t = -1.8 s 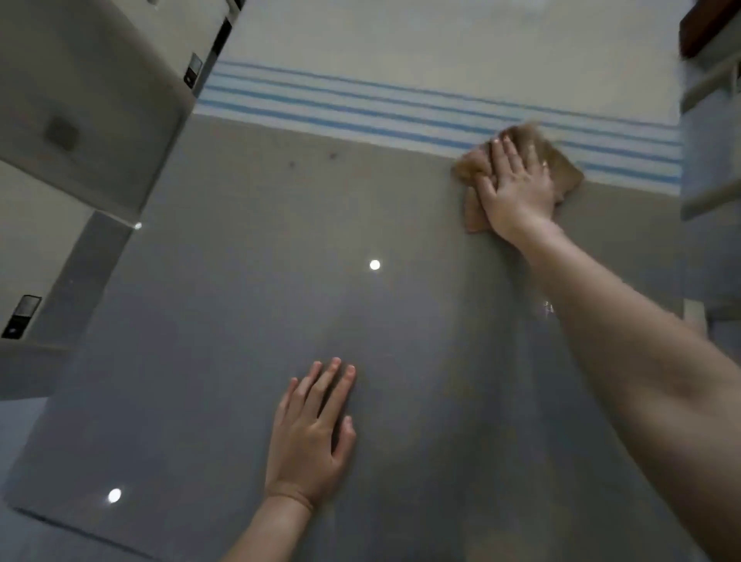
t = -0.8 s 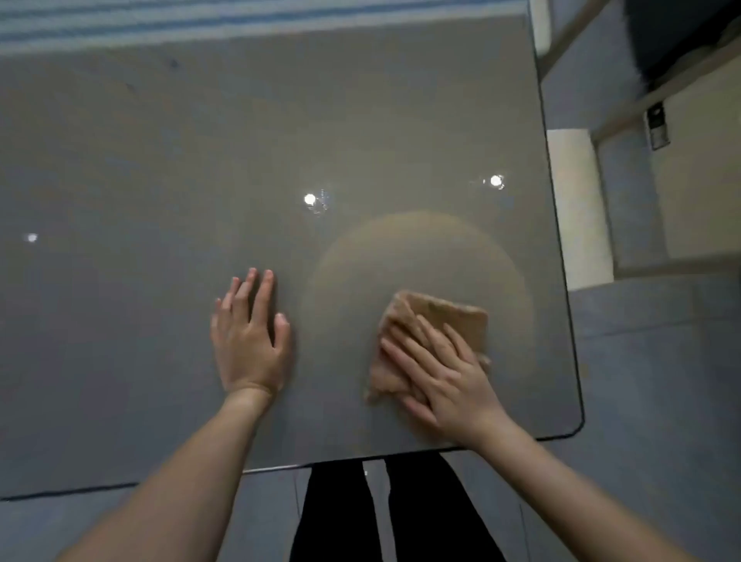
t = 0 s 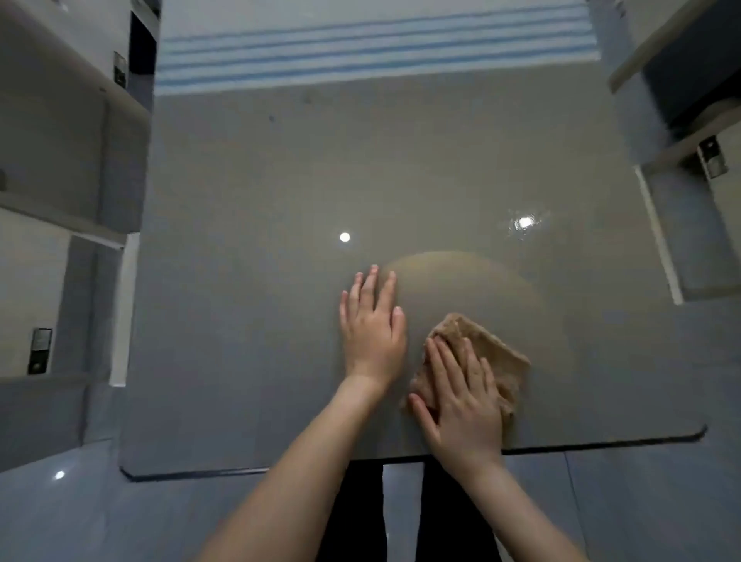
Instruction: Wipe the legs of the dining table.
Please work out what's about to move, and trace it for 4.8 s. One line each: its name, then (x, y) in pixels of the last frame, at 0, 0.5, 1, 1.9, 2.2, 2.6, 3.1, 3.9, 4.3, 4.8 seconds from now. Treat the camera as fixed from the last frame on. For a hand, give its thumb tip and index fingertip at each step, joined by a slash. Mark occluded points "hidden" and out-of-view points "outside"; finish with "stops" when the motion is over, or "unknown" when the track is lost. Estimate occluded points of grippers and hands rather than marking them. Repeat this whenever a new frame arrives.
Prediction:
brown cleaning cloth: (469, 369) (324, 363) (350, 80) (177, 156) (395, 90) (273, 236) (339, 142) (273, 370) (366, 314) (331, 373)
left hand: (396, 310)/(390, 278) (210, 278)/(207, 247) (212, 281)/(211, 244) (217, 285)/(213, 247) (214, 283)/(212, 244) (211, 282)/(210, 246) stops
right hand: (412, 397)/(433, 347) (293, 428)/(275, 374) (302, 73)/(326, 50) (148, 190)/(139, 162) (360, 81)/(385, 59) (241, 278)/(234, 245) (297, 149)/(320, 119) (243, 421)/(230, 371) (316, 312)/(358, 280) (291, 359)/(335, 324)

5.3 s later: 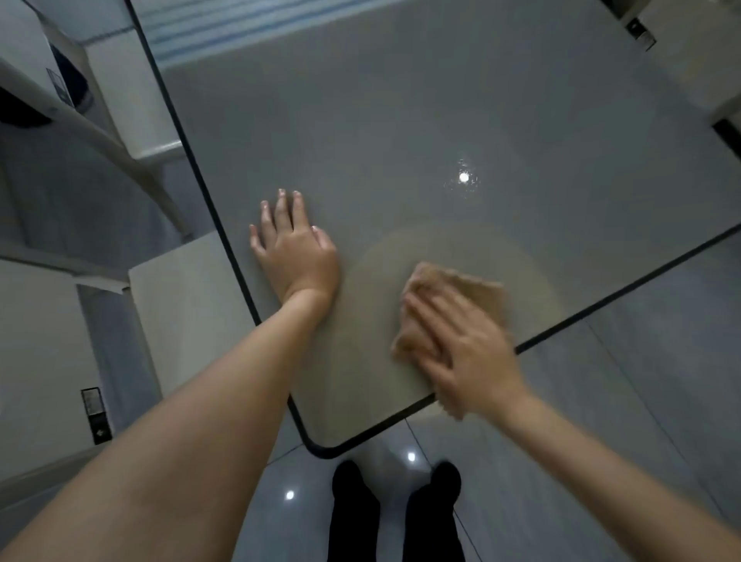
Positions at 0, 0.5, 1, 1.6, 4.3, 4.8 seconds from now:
brown cleaning cloth: (449, 322) (432, 327) (483, 255) (542, 481) (355, 417) (362, 423)
left hand: (311, 229)/(291, 193) (315, 230)/(295, 197) (312, 229)/(295, 196) (351, 443)/(360, 422) (314, 418)/(326, 360) (316, 412)/(331, 364)
right hand: (413, 350)/(411, 297) (385, 368)/(388, 312) (443, 260)/(454, 225) (604, 410)/(564, 447) (354, 426)/(386, 408) (374, 424)/(392, 426)

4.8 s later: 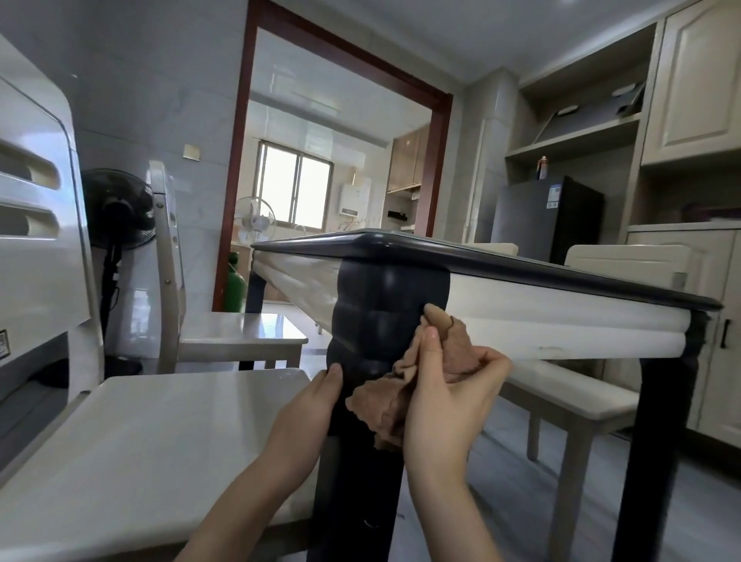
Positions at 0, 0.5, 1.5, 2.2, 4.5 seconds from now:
brown cleaning cloth: (411, 377) (419, 356) (388, 428) outside outside
left hand: (339, 360)/(357, 368) (337, 381)/(352, 394) (340, 359)/(359, 378) (340, 354)/(354, 383) (373, 461)/(355, 426)
right hand: (434, 328)/(461, 348) (398, 339)/(453, 309) (420, 347)/(397, 367) (357, 503)/(383, 475) outside

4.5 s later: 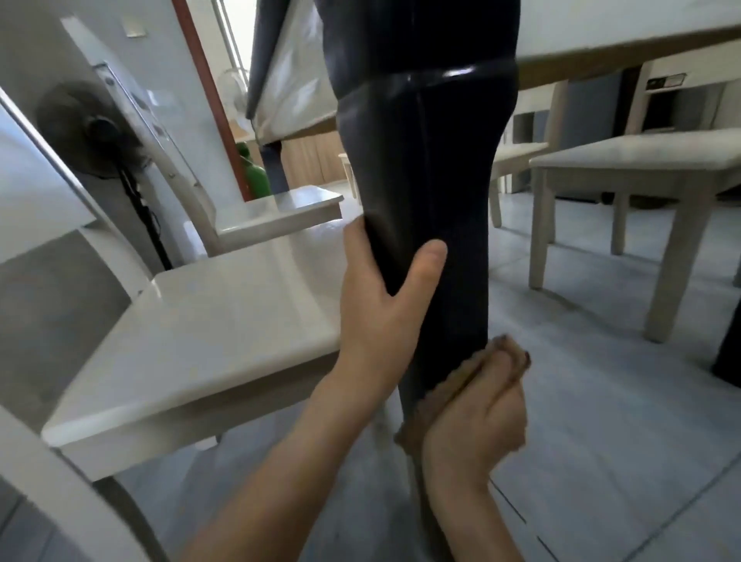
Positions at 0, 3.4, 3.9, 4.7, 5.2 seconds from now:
brown cleaning cloth: (457, 388) outside hidden hidden hidden
left hand: (441, 238)/(406, 212) (438, 429)/(423, 393) unknown
right hand: (513, 361)/(465, 362) (526, 558)/(507, 538) unknown

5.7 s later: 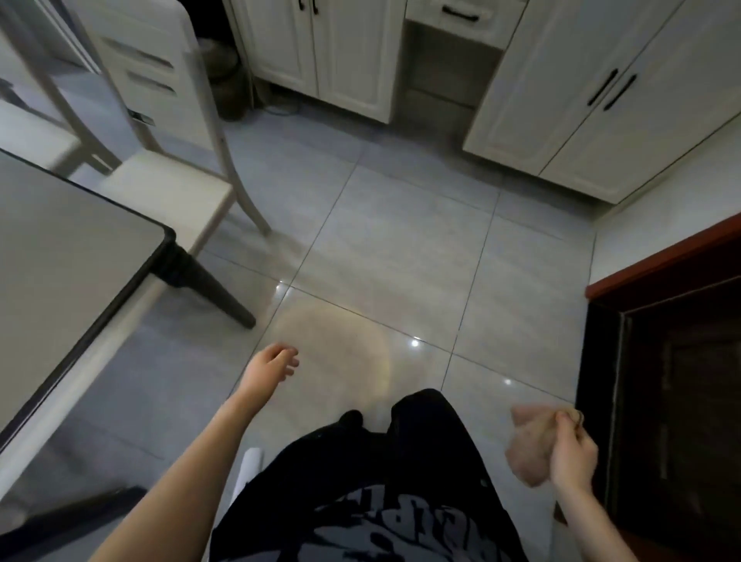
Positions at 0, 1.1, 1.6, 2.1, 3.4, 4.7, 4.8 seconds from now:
brown cleaning cloth: (536, 440) (282, 210) (248, 260) (225, 293) (216, 285) (184, 261) (188, 262)
left hand: (290, 354)/(299, 358) (253, 338)/(262, 332) unknown
right hand: (562, 414)/(551, 419) (269, 186)/(266, 201) unknown

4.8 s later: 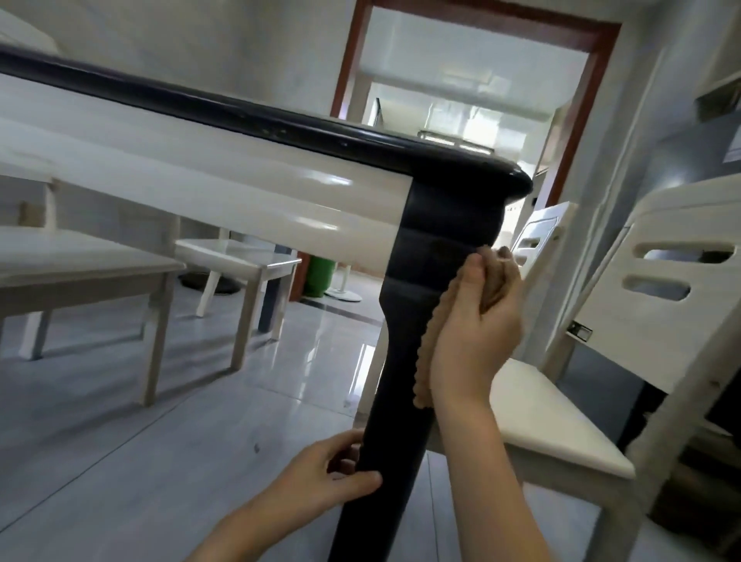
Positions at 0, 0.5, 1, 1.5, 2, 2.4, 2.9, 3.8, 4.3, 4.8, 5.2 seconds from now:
brown cleaning cloth: (457, 311) (461, 310) (455, 325) outside outside outside outside outside outside outside outside
left hand: (387, 477)/(382, 437) (388, 475)/(386, 437) (380, 476)/(381, 443) (376, 469)/(375, 442) stops
right hand: (466, 260)/(484, 251) (423, 289)/(503, 266) (434, 300)/(480, 292) outside outside outside outside/(381, 552) outside outside outside outside

